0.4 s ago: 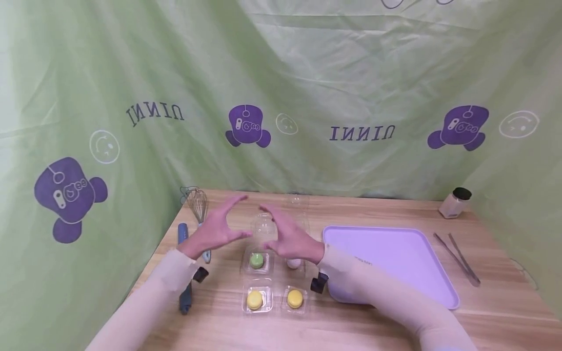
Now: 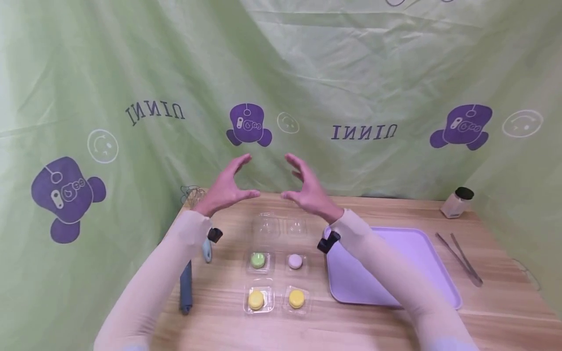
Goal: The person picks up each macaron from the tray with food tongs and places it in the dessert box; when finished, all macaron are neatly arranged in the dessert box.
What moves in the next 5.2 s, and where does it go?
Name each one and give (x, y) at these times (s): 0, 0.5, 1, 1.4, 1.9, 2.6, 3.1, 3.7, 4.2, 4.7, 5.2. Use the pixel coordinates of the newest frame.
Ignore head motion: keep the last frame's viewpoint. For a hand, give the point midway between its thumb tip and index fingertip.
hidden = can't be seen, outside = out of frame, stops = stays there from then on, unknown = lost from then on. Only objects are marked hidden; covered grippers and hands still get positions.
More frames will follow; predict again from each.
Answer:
clear plastic dessert box lid: (298, 201) (298, 201) (298, 201) (298, 201) (298, 200) (300, 185) (292, 196) (293, 197) (295, 208) (299, 228) (296, 250)
left hand: (255, 175) (276, 175) (286, 192) (289, 197) (290, 197) (286, 178) (286, 191) (285, 193) (288, 208) (294, 230) (294, 252)
right hand: (283, 176) (309, 166) (311, 191) (308, 197) (305, 197) (306, 186) (302, 195) (301, 197) (306, 201) (304, 229) (302, 252)

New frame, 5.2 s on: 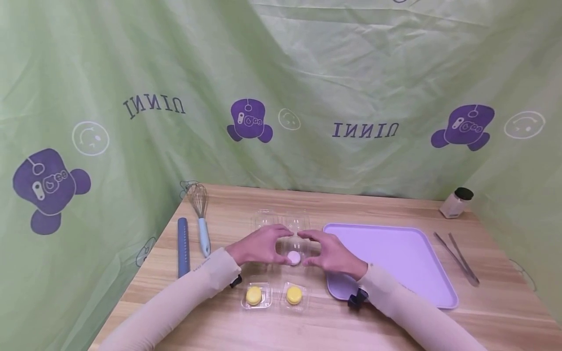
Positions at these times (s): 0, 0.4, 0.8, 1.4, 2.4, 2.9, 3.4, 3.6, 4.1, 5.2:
left hand: (293, 250) (292, 257) (291, 260) (291, 260) (291, 254) (284, 240) (252, 197) (248, 201) (258, 217) (261, 215)
right hand: (301, 250) (300, 256) (299, 259) (299, 260) (304, 256) (306, 239) (296, 195) (281, 199) (271, 217) (271, 213)

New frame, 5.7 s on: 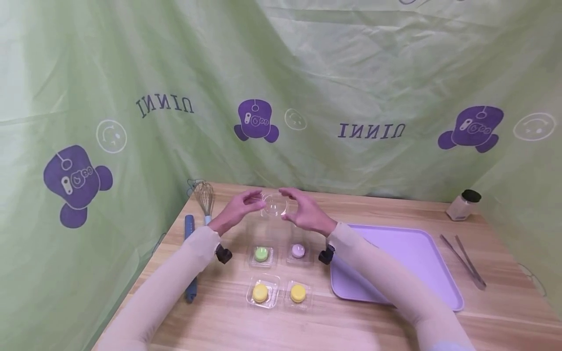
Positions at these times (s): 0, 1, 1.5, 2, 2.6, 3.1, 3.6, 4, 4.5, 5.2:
clear plastic dessert box lid: (274, 204) (264, 215) (262, 218) (263, 227) (263, 275) (261, 289) (260, 291) (258, 290) stops
left hand: (263, 199) (262, 210) (259, 215) (259, 228) (261, 276) (260, 290) (259, 293) (256, 293) (254, 291) (253, 289)
right hand: (280, 205) (273, 215) (270, 222) (278, 222) (269, 277) (267, 293) (266, 295) (263, 294) (261, 293) (259, 289)

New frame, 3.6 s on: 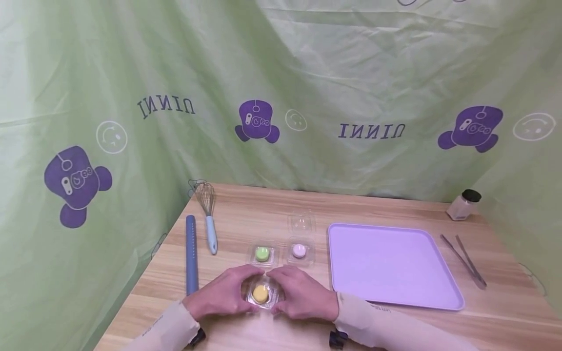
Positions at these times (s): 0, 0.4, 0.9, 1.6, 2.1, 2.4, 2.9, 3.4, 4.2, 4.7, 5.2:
left hand: (261, 293) (258, 293) (255, 291) (255, 290) (253, 287) (246, 263) (232, 205) (253, 172) (290, 206) (296, 218) (295, 220)
right hand: (268, 296) (265, 295) (262, 293) (260, 290) (262, 286) (265, 262) (283, 211) (314, 172) (322, 204) (312, 219) (308, 221)

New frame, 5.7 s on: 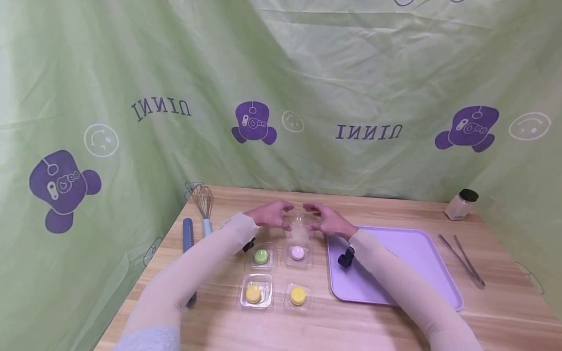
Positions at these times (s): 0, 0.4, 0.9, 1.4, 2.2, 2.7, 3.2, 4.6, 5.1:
clear plastic dessert box lid: (300, 218) (303, 200) (296, 205) (292, 209) (284, 202) (288, 218) (296, 262) (297, 297) (299, 292)
left hand: (293, 219) (286, 198) (288, 198) (291, 207) (283, 202) (285, 220) (292, 264) (294, 299) (296, 295)
right hand: (306, 217) (315, 199) (305, 208) (301, 217) (302, 207) (319, 207) (308, 257) (302, 299) (304, 291)

